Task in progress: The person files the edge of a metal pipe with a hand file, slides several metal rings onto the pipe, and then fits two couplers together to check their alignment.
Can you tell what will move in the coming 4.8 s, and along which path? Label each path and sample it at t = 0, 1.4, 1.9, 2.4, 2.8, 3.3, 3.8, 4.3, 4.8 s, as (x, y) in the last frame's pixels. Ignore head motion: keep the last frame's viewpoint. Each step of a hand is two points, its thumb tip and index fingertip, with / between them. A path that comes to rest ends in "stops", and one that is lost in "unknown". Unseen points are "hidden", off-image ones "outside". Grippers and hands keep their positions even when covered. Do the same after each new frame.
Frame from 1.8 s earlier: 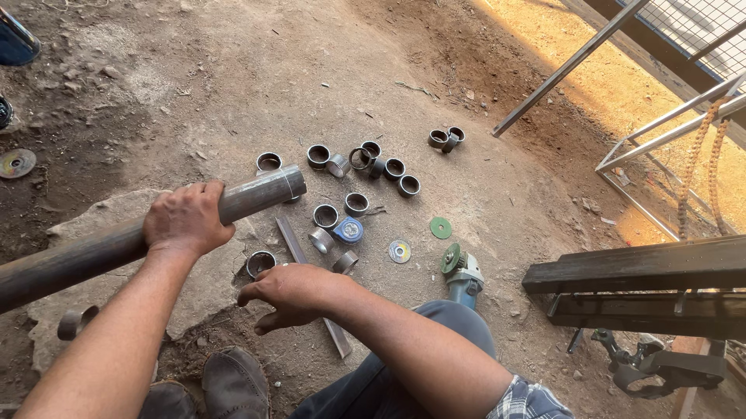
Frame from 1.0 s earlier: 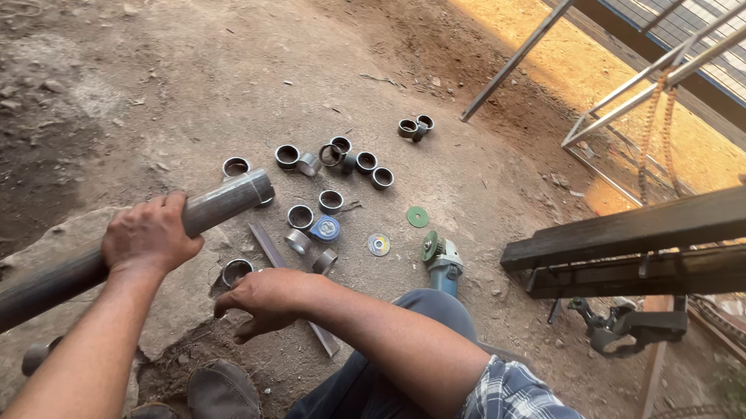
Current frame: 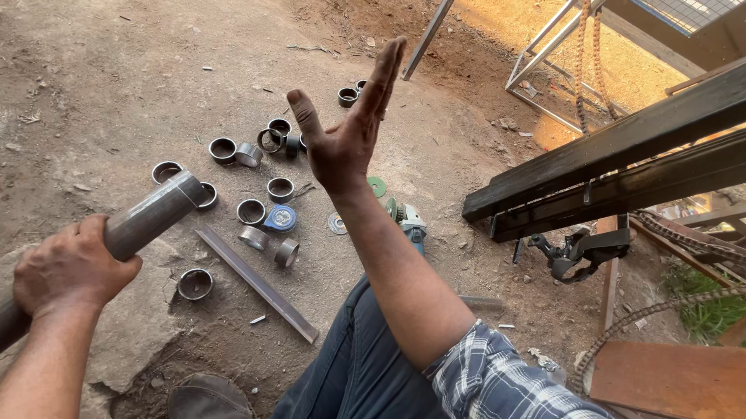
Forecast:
right hand: (291, 96)/(390, 53) (238, 150)/(241, 135) (236, 153)/(239, 139) (235, 153)/(235, 141) (234, 155)/(233, 142) (234, 157)/(233, 144) (235, 159)/(235, 145) (232, 252)/(236, 239) (239, 331)/(204, 312)

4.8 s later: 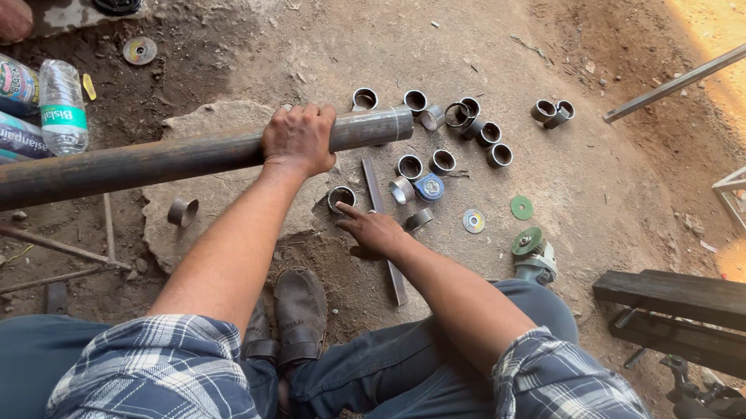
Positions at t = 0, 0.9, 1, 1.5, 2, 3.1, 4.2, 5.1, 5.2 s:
short steel pipe ring: (342, 199) (355, 231) (357, 218) (382, 216) (387, 200) (402, 207) (437, 132) (428, 136) (426, 139)
left hand: (324, 153)/(320, 123) (323, 151)/(320, 127) (324, 154)/(320, 126) (326, 149)/(319, 132) (328, 153)/(321, 129) (327, 152)/(319, 128) (326, 150)/(319, 125) (358, 185)/(393, 85) (382, 190)/(422, 87)
right hand: (357, 255)/(340, 224) (355, 236)/(339, 205) (358, 232)/(346, 197) (394, 235)/(406, 222) (395, 223)/(401, 207) (392, 224)/(420, 217) (465, 147)/(455, 100) (435, 158)/(453, 105) (439, 157)/(443, 116)

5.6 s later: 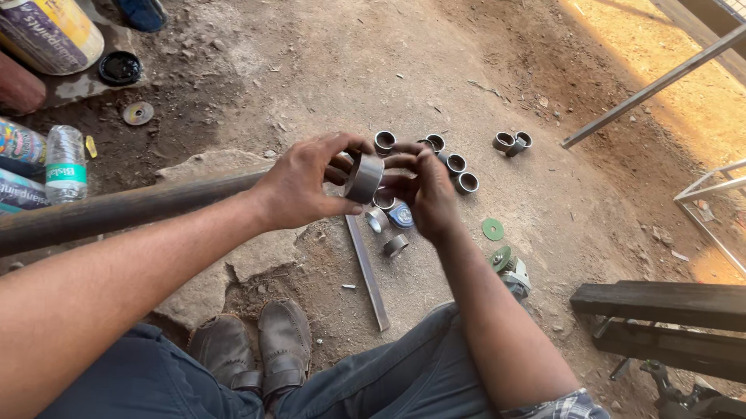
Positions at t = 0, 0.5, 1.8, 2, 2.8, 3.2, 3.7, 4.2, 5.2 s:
short steel pipe ring: (364, 178) (376, 162) (345, 165) (347, 172) (359, 165) (360, 163) (361, 164) (361, 169) (363, 173)
short steel pipe ring: (395, 246) (395, 246) (386, 167) (374, 177) (385, 167) (391, 166) (393, 166) (389, 172) (392, 176)
left hand: (369, 213)/(371, 152) (385, 201)/(387, 132) (334, 130)/(343, 145) (339, 136)/(348, 146) (357, 170)/(358, 154) (355, 139)/(358, 168) (355, 131)/(353, 180) (359, 134)/(348, 184) (375, 204)/(382, 147)
right hand: (429, 151)/(396, 150) (400, 235)/(412, 223) (384, 192)/(400, 148) (366, 203)/(384, 143) (375, 196)/(393, 141) (381, 195)/(402, 141) (382, 194)/(404, 141) (376, 200)/(394, 143) (374, 203)/(385, 140)

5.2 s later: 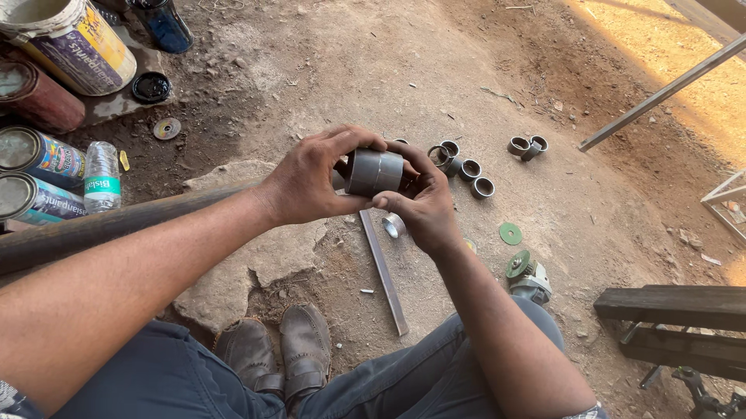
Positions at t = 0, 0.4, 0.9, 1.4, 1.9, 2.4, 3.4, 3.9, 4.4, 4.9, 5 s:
short steel pipe ring: (364, 172) (357, 164) (354, 174) (352, 181) (351, 169) (353, 162) (393, 189) (366, 178) (355, 162) (364, 173) (368, 173)
left hand: (376, 202)/(381, 147) (372, 195)/(371, 144) (371, 205)/(360, 163) (352, 149)/(351, 184) (371, 187)/(358, 157) (371, 197)/(374, 123) (391, 206)/(417, 135) (375, 202)/(398, 122) (363, 181)/(359, 118) (374, 175)/(371, 141) (375, 182)/(373, 134)
right hand: (374, 201)/(386, 142) (380, 211)/(395, 137) (382, 207)/(388, 153) (383, 179)/(375, 169) (380, 199)/(382, 151) (386, 198)/(405, 127) (433, 158)/(376, 157) (450, 154)/(377, 135) (362, 224)/(411, 121) (365, 209)/(403, 139) (366, 209)/(411, 136)

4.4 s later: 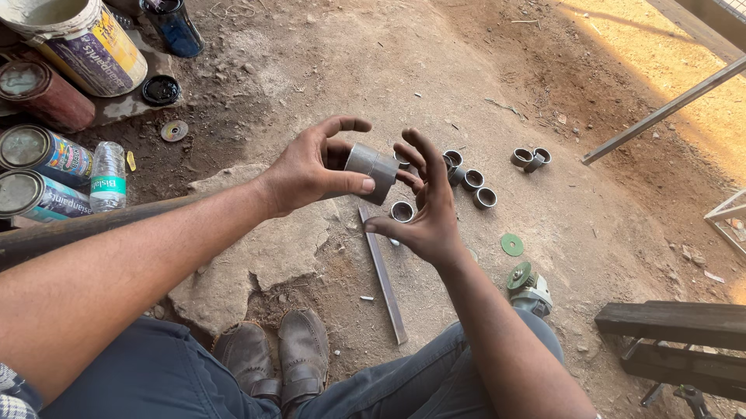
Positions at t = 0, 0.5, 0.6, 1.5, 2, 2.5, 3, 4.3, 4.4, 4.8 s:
short steel pipe ring: (360, 168) (368, 178) (372, 179) (373, 173) (370, 172) (371, 171) (370, 172) (368, 177) stops
short steel pipe ring: (384, 178) (394, 188) (396, 188) (400, 186) (397, 184) (398, 182) (398, 181) (396, 186) stops
left hand: (367, 186)/(364, 125) (378, 181)/(375, 147) (379, 187)/(378, 141) (380, 204)/(382, 138) (379, 208)/(379, 152) (380, 211)/(383, 146) (381, 214)/(382, 148) (379, 215)/(384, 156) stops
right hand: (366, 228)/(416, 129) (369, 214)/(408, 146) (370, 213)/(416, 143) (368, 224)/(419, 139) (380, 207)/(404, 157) (383, 213)/(405, 153) (385, 211)/(406, 153) (385, 218)/(399, 159) stops

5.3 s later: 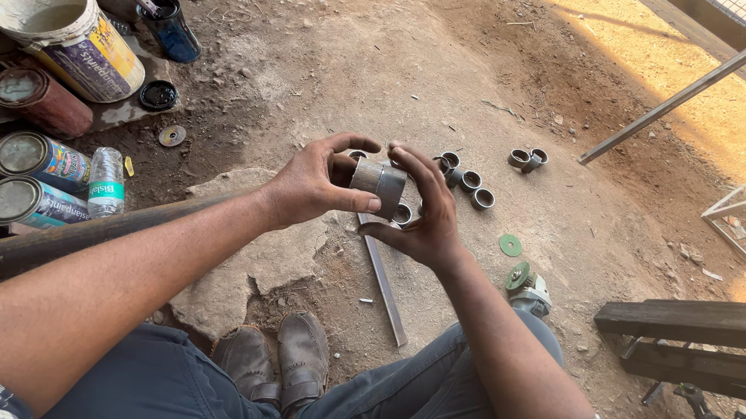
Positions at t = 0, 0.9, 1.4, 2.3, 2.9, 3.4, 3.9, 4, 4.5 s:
short steel pipe ring: (366, 183) (382, 206) (378, 207) (375, 182) (376, 182) (372, 181) (356, 182) (355, 182) (368, 197)
short steel pipe ring: (390, 193) (407, 217) (402, 216) (405, 186) (408, 184) (405, 184) (383, 191) (382, 190) (393, 206)
left hand: (375, 207)/(374, 148) (392, 226)/(391, 166) (389, 230)/(398, 159) (394, 220)/(397, 133) (392, 218)/(400, 136) (389, 215)/(395, 134) (364, 205)/(373, 136) (363, 202)/(370, 141) (374, 211)/(386, 157)
right hand: (357, 235)/(396, 149) (368, 230)/(397, 156) (363, 244)/(399, 151) (398, 219)/(408, 158) (401, 216)/(406, 156) (398, 217)/(403, 157) (390, 236)/(428, 125) (380, 243)/(417, 129) (359, 233)/(378, 167)

